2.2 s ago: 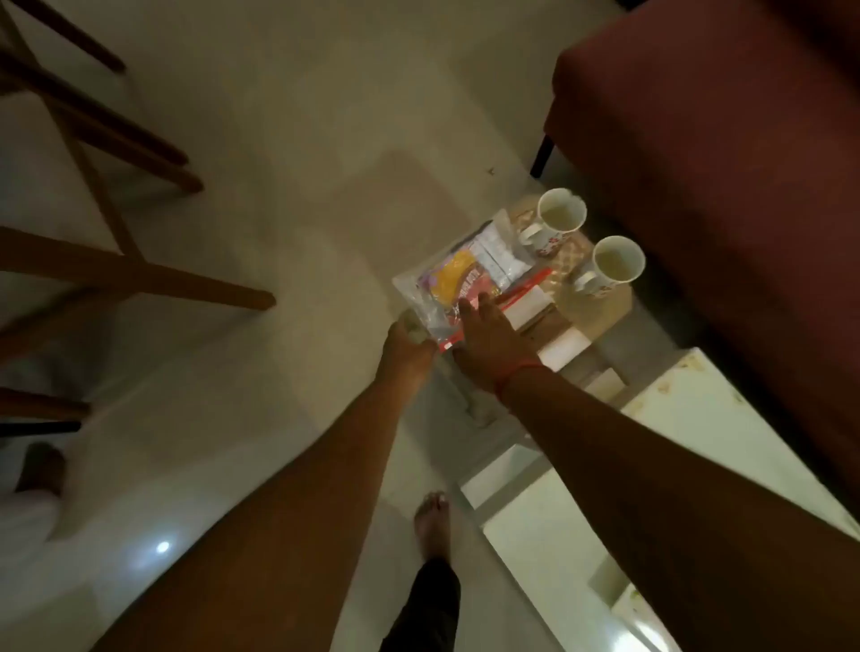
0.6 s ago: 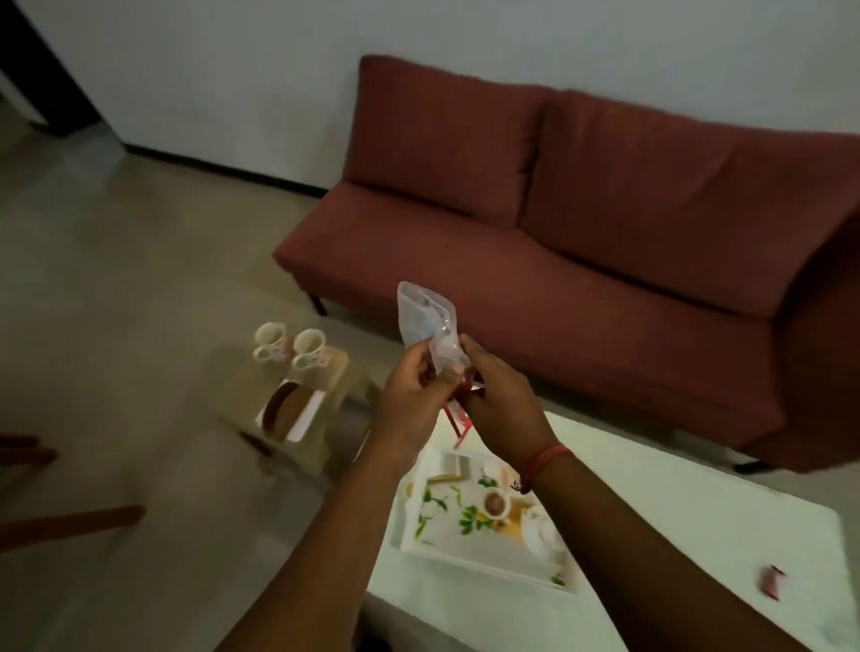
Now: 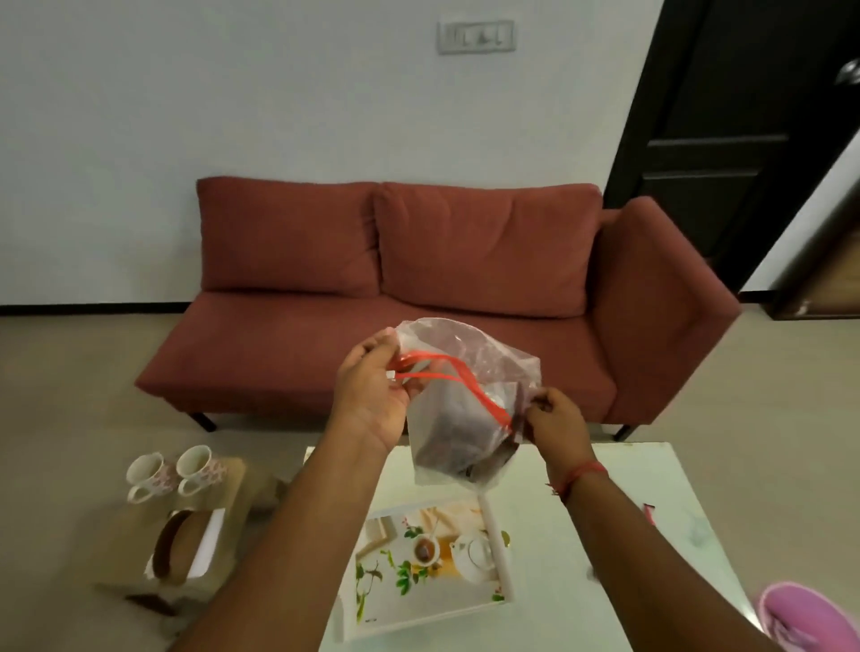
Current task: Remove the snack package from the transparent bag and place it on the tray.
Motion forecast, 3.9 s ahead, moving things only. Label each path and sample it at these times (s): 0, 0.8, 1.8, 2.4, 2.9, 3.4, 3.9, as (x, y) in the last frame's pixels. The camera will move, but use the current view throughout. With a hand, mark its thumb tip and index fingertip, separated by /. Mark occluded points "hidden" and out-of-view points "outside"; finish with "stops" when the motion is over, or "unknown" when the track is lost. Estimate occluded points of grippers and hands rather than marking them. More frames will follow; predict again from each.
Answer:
transparent zip bag with red seal: (465, 399) (401, 386) (381, 408) (384, 407) (359, 398) (323, 368) (350, 399)
red and yellow aloo bhujia packet: (457, 441) (364, 427) (354, 451) (367, 443) (325, 461) (307, 418) (312, 444)
left hand: (401, 333)/(400, 335) (330, 297)/(332, 284) (347, 322)/(365, 314) (345, 307)/(356, 314) (294, 288)/(305, 301) (213, 281)/(225, 287) (290, 270)/(293, 276)
right hand: (528, 415)/(519, 405) (492, 350)/(469, 323) (383, 304)/(369, 301) (370, 313)/(360, 308) (415, 317)/(412, 319) (451, 341)/(455, 335) (376, 339)/(388, 332)

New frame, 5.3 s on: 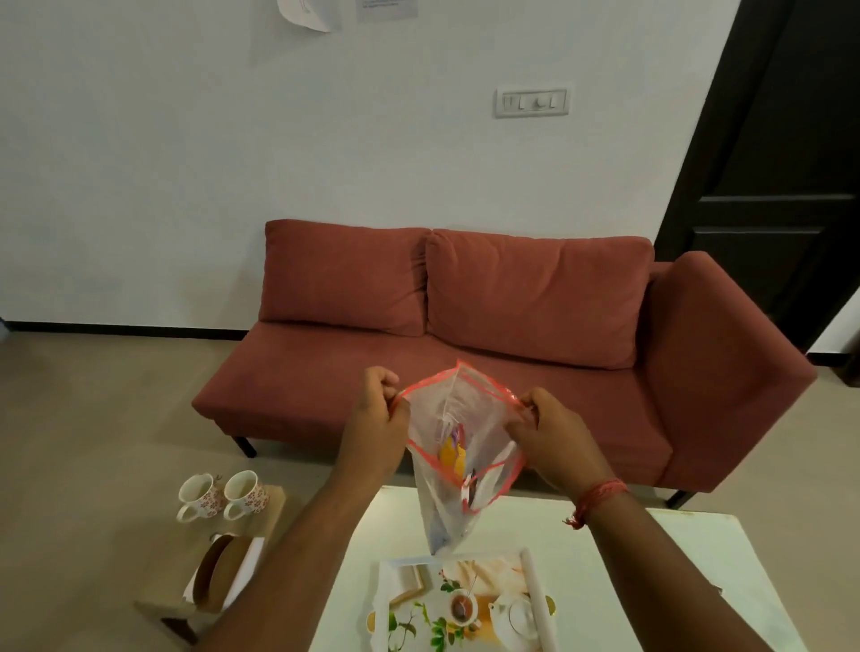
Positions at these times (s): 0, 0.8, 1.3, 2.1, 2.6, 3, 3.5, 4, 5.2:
transparent zip bag with red seal: (457, 450) (477, 452) (497, 463) (507, 488) (505, 504) (482, 543) (491, 582) (478, 534) (429, 612)
dark salted peanuts packet: hidden hidden hidden hidden (472, 527) (474, 513) (485, 496) (481, 456) (488, 591)
red and yellow aloo bhujia packet: (454, 460) (467, 505) hidden hidden hidden (467, 489) (471, 468) (469, 426) (498, 631)
left hand: (402, 398)/(398, 384) (435, 382)/(439, 380) (480, 397)/(489, 396) (479, 415)/(483, 417) (467, 425)/(472, 427) (451, 450)/(454, 454) (452, 458)/(451, 459) (454, 464)/(447, 459) (395, 575)/(397, 574)
right hand: (511, 425)/(517, 423) (465, 450)/(449, 442) (471, 476)/(465, 461) (467, 456)/(461, 459) (468, 470)/(457, 460) (492, 478)/(461, 460) (510, 456)/(478, 421) (509, 406)/(491, 368) (519, 618)/(519, 622)

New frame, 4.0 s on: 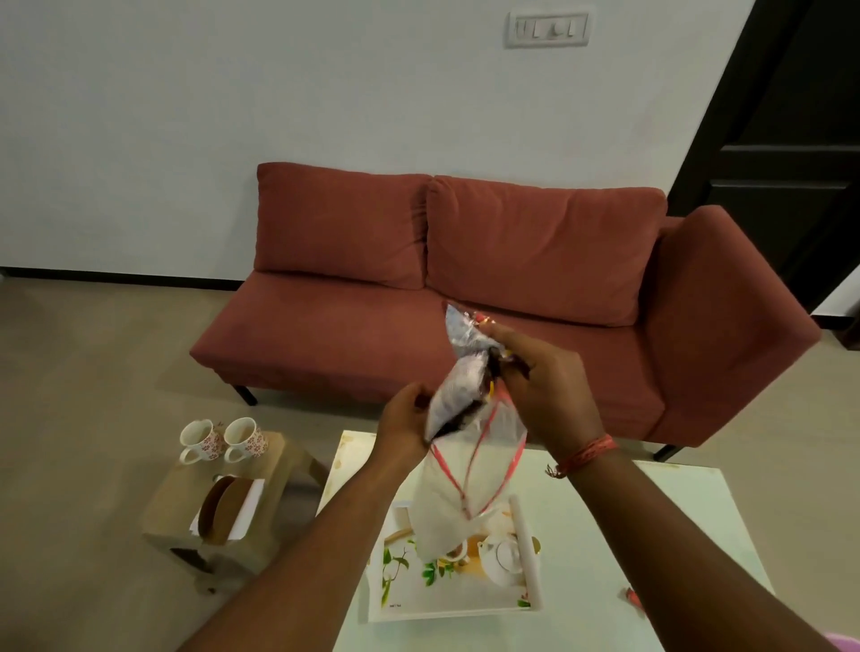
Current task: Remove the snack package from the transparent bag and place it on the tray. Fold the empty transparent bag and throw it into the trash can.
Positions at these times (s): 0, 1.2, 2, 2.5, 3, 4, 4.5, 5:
transparent zip bag with red seal: (468, 481) (419, 550) (478, 483) (519, 450) (570, 534) (583, 502) (734, 573) (729, 470)
dark salted peanuts packet: (473, 407) (477, 532) (483, 536) stops
red and yellow aloo bhujia packet: (461, 376) (485, 565) (508, 582) stops
left hand: (446, 415)/(439, 409) (388, 516)/(389, 516) (443, 439)/(446, 439) (461, 424)/(459, 421) (521, 469)/(515, 443) (504, 444)/(507, 422) (642, 433)/(651, 460) (710, 436)/(617, 402)
right hand: (504, 358)/(487, 318) (505, 556)/(505, 560) (517, 522)/(484, 508) (558, 519)/(559, 498) (678, 428)/(660, 417) (685, 495)/(671, 447) (817, 511)/(806, 470) (757, 430)/(744, 417)

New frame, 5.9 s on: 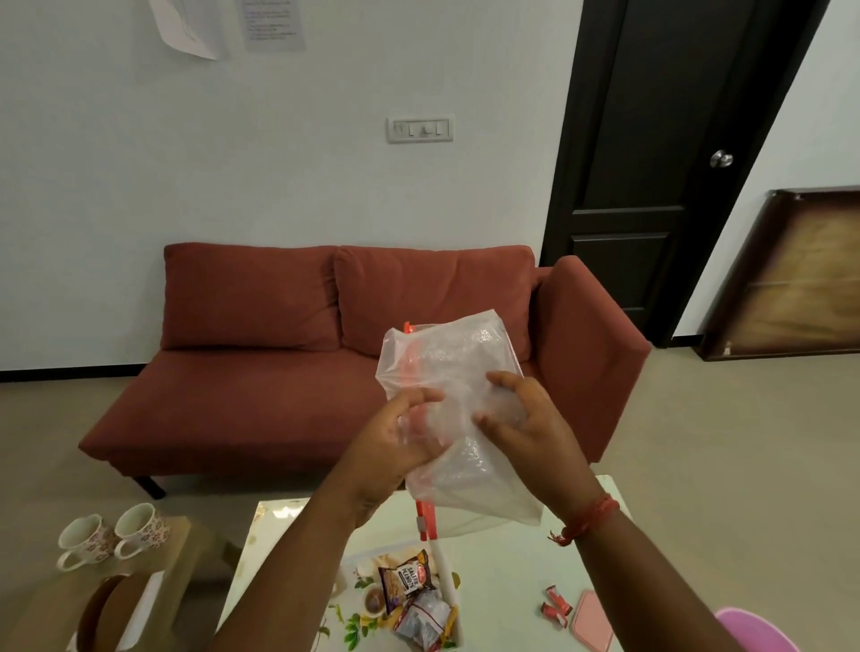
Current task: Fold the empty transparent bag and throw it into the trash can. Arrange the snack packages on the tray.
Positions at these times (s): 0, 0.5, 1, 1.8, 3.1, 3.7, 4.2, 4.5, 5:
transparent zip bag with red seal: (457, 417) (444, 417) (455, 423) (465, 431) (790, 649) (760, 640) (736, 644) (736, 644) hidden
left hand: (449, 433)/(445, 396) (413, 436)/(423, 375) (399, 384)/(402, 391) (430, 446)/(420, 378) (759, 600)/(727, 577) (736, 616)/(712, 592) (566, 573)/(547, 544) (424, 581)/(407, 555) (395, 595)/(390, 577)
right hand: (480, 413)/(486, 373) (469, 427)/(473, 387) (490, 385)/(497, 383) (481, 429)/(492, 392) outside outside (611, 580)/(618, 562) (470, 588)/(479, 562) (424, 572)/(432, 563)

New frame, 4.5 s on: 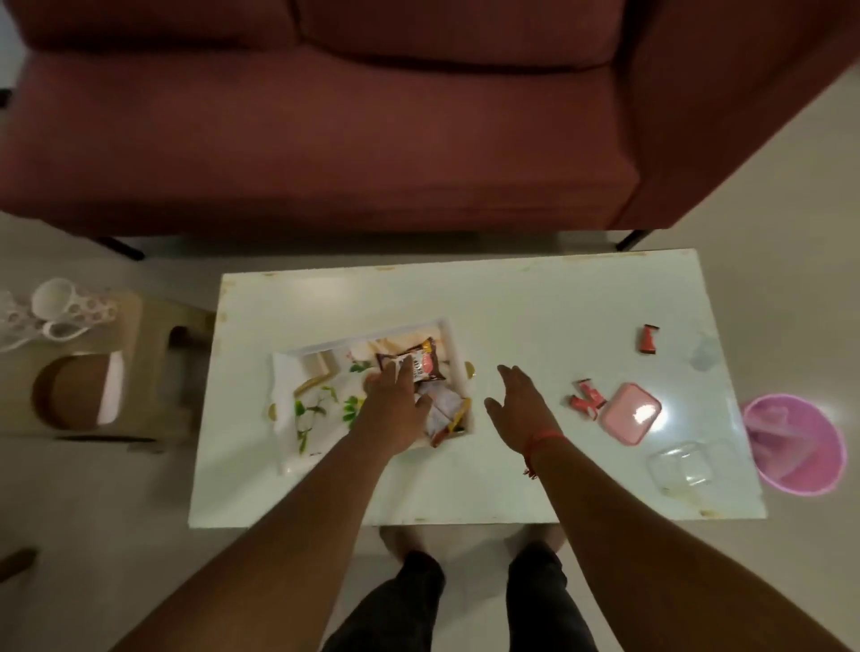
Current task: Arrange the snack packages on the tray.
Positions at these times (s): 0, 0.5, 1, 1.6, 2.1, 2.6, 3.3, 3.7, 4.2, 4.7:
dark salted peanuts packet: (411, 363) (406, 365) (429, 343) stops
red and yellow aloo bhujia packet: (445, 410) (445, 410) (445, 410) (432, 406) (432, 407) (431, 411) (441, 412) (435, 426) (446, 396) (449, 394)
left hand: (428, 392)/(406, 357) (394, 391)/(389, 369) (417, 362)/(418, 348) (407, 411)/(399, 396) (421, 412)/(411, 399) (413, 400)/(415, 407) (417, 398)/(416, 392) (437, 409)/(446, 386) (445, 422)/(437, 393) (450, 433)/(435, 397)
right hand: (489, 398)/(504, 365) (431, 367)/(442, 355) (441, 335)/(447, 335) (462, 409)/(468, 401) (438, 415)/(446, 399) (443, 400)/(452, 399) (455, 416)/(461, 424) (441, 413)/(441, 384) (459, 398)/(468, 403) (472, 384)/(475, 388)

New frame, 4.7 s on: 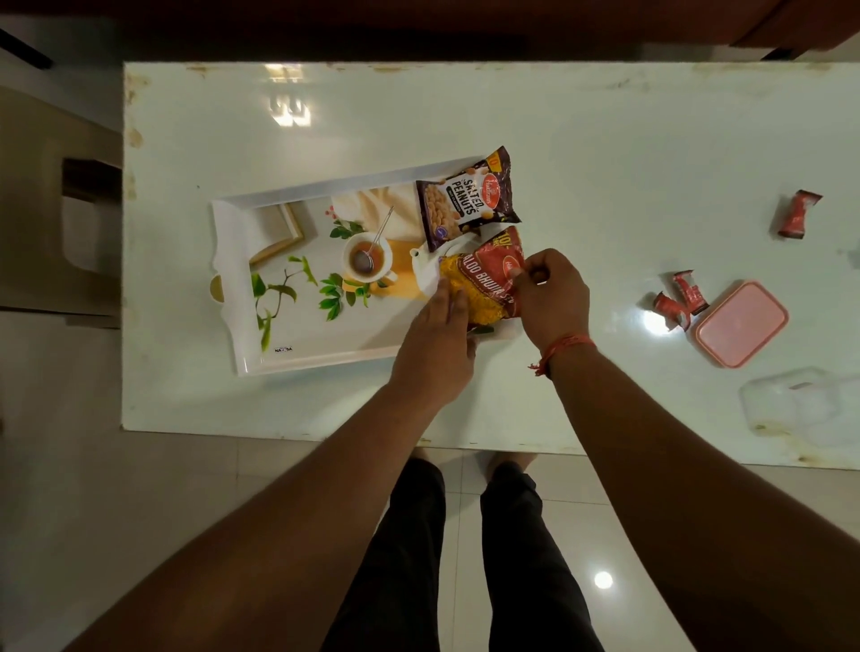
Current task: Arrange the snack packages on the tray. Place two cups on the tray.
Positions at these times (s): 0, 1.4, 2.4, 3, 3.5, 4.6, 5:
white floral mug: hidden outside outside outside outside (367, 198) (365, 207)
white floral mug: hidden outside outside outside (66, 63) (362, 292) (365, 299)
left hand: (476, 335)/(458, 282) (106, 335)/(57, 279) outside outside outside (352, 242)/(383, 164) (350, 248)/(380, 173)
right hand: (519, 265)/(523, 272) (163, 322)/(207, 248) outside outside (66, 99)/(32, 22) (353, 323)/(356, 255) (351, 326)/(370, 254)

